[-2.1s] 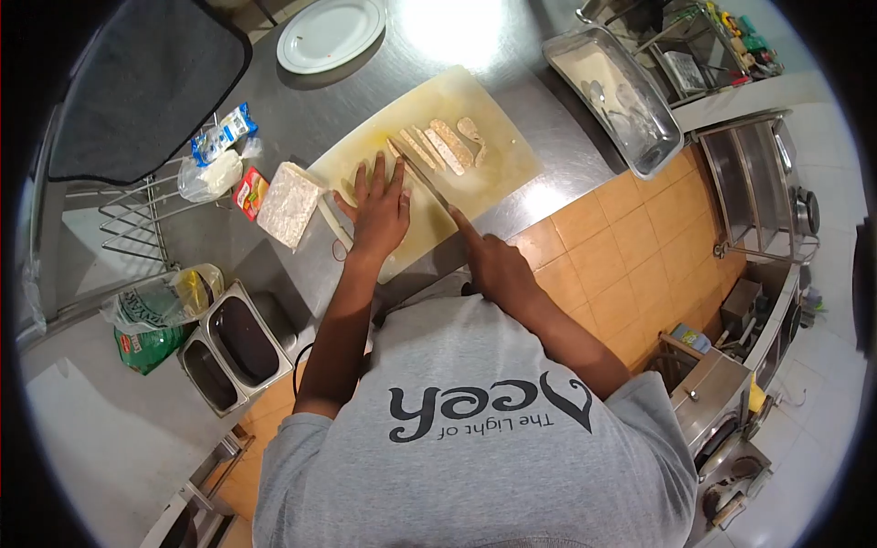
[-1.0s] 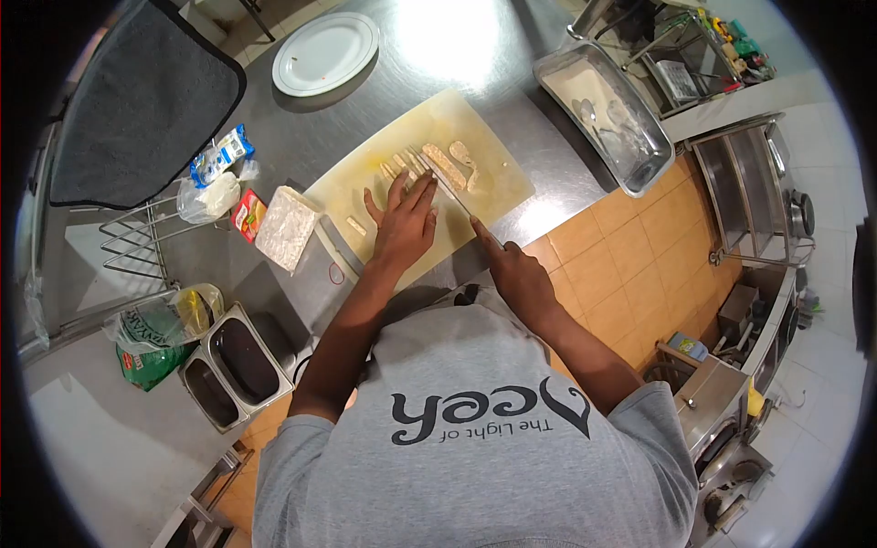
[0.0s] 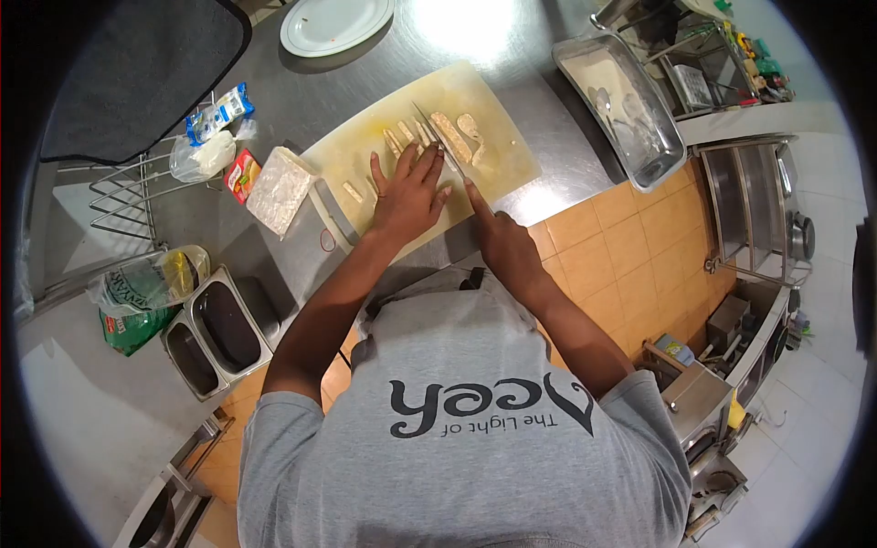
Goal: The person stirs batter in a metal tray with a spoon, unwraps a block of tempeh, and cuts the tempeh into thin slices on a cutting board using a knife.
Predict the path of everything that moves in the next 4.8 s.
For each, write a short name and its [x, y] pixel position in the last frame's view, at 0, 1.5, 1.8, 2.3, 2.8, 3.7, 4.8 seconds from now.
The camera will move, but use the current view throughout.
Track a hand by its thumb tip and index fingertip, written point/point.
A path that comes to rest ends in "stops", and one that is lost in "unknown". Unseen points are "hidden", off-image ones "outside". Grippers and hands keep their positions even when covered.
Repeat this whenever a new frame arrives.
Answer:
kitchen knife: [451, 156] [476, 177] [477, 178] [479, 182] [514, 145] [477, 95] [483, 102]
metal batter tray: [619, 110] [619, 110] [619, 110] [619, 110] [619, 110] [619, 110] [594, 100]
left hand: [443, 190]/[440, 157] [441, 151]/[437, 126] [456, 171]/[435, 127] [457, 170]/[436, 126] [459, 171]/[444, 136] [346, 196]/[336, 190] [352, 192]/[344, 187]
right hand: [490, 236]/[476, 186] [509, 253]/[497, 204] [505, 250]/[494, 203] [508, 252]/[499, 206] [541, 215]/[540, 169] [519, 141]/[500, 108] [665, 130]/[663, 125]

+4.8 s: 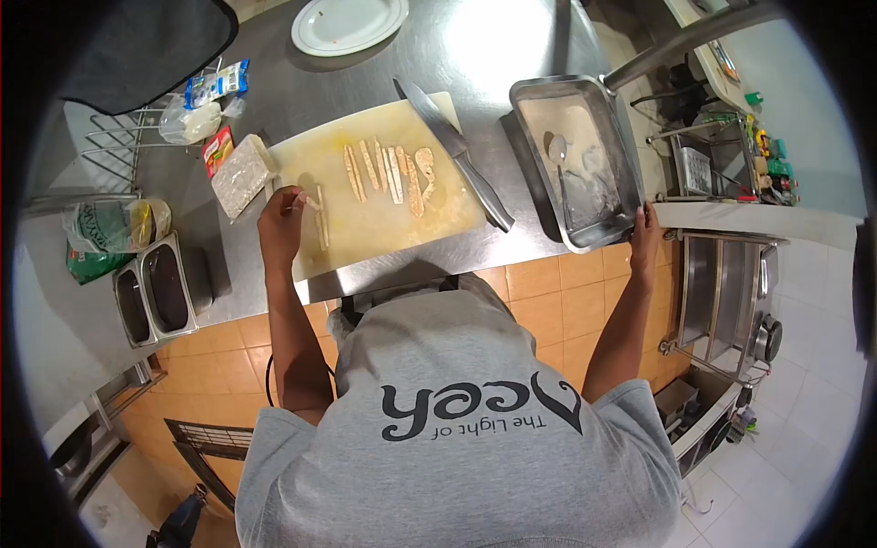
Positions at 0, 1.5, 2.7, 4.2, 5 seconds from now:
metal batter tray: [577, 162] [542, 150] stops
short tempeh slice: [310, 201] [320, 198] [436, 180] hidden [316, 189]
long tempeh slice: [323, 216] [323, 216] [323, 216] [328, 187] [322, 189]
left hand: [302, 197]/[297, 190] [284, 218]/[287, 198] [294, 203]/[296, 185] [325, 202]/[301, 170] [312, 205]/[309, 176]
right hand: [640, 208]/[640, 203] [318, 209]/[322, 192] [456, 159]/[461, 146] [479, 204]/[476, 180] [461, 221]/[461, 180]

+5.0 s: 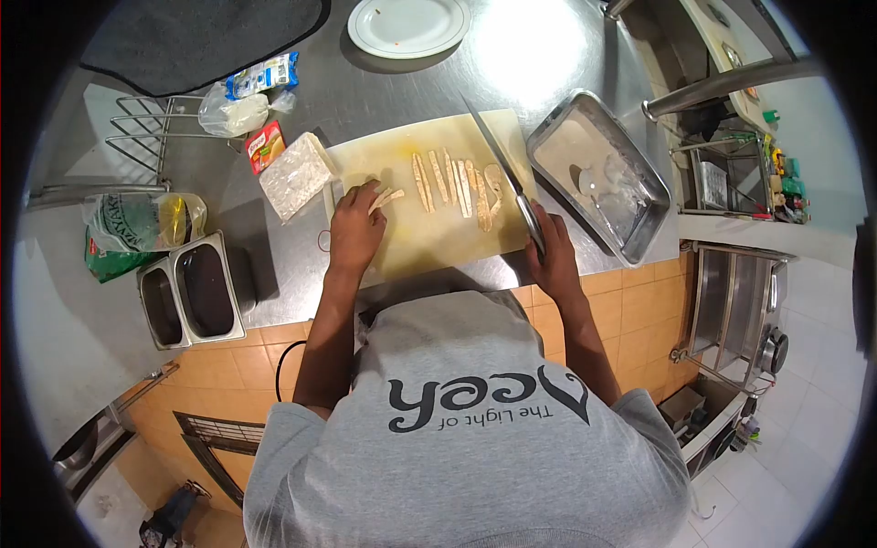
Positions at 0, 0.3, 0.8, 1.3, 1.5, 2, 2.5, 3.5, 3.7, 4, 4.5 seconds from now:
kitchen knife: [508, 171] [459, 220] [440, 227] [510, 183] [511, 178] [516, 176] [481, 168] [481, 128] [495, 150] stops
plastic-wrapped tempeh block: [297, 175] [297, 175] [297, 175] [297, 175] [297, 175] [297, 175] [301, 170] [302, 173] [304, 176] [339, 195] [361, 218]
short tempeh slice: [382, 196] [381, 198] [380, 197] [385, 179] [396, 171] [395, 183] [395, 183] [395, 183] hidden hidden hidden
long tempeh slice: [392, 197] [392, 198] [392, 198] [394, 180] [404, 170] [403, 188] [403, 188] [403, 188] hidden hidden hidden
left hand: [378, 212]/[376, 183] [370, 216]/[366, 200] [380, 208]/[372, 189] [381, 192]/[374, 163] [398, 188]/[389, 161] [472, 211]/[475, 180] [300, 164]/[268, 157] [285, 183]/[279, 173] [283, 189]/[283, 177] [316, 201]/[315, 197] [359, 216]/[356, 233]
right hand: [530, 240]/[535, 202] [491, 280]/[496, 244] [472, 293]/[477, 263] [521, 250]/[531, 220] [524, 245]/[531, 217] [532, 241]/[540, 212] [511, 231]/[514, 198] [482, 183]/[479, 150] [344, 180]/[356, 155] [341, 192]/[343, 182] [367, 223]/[376, 203]

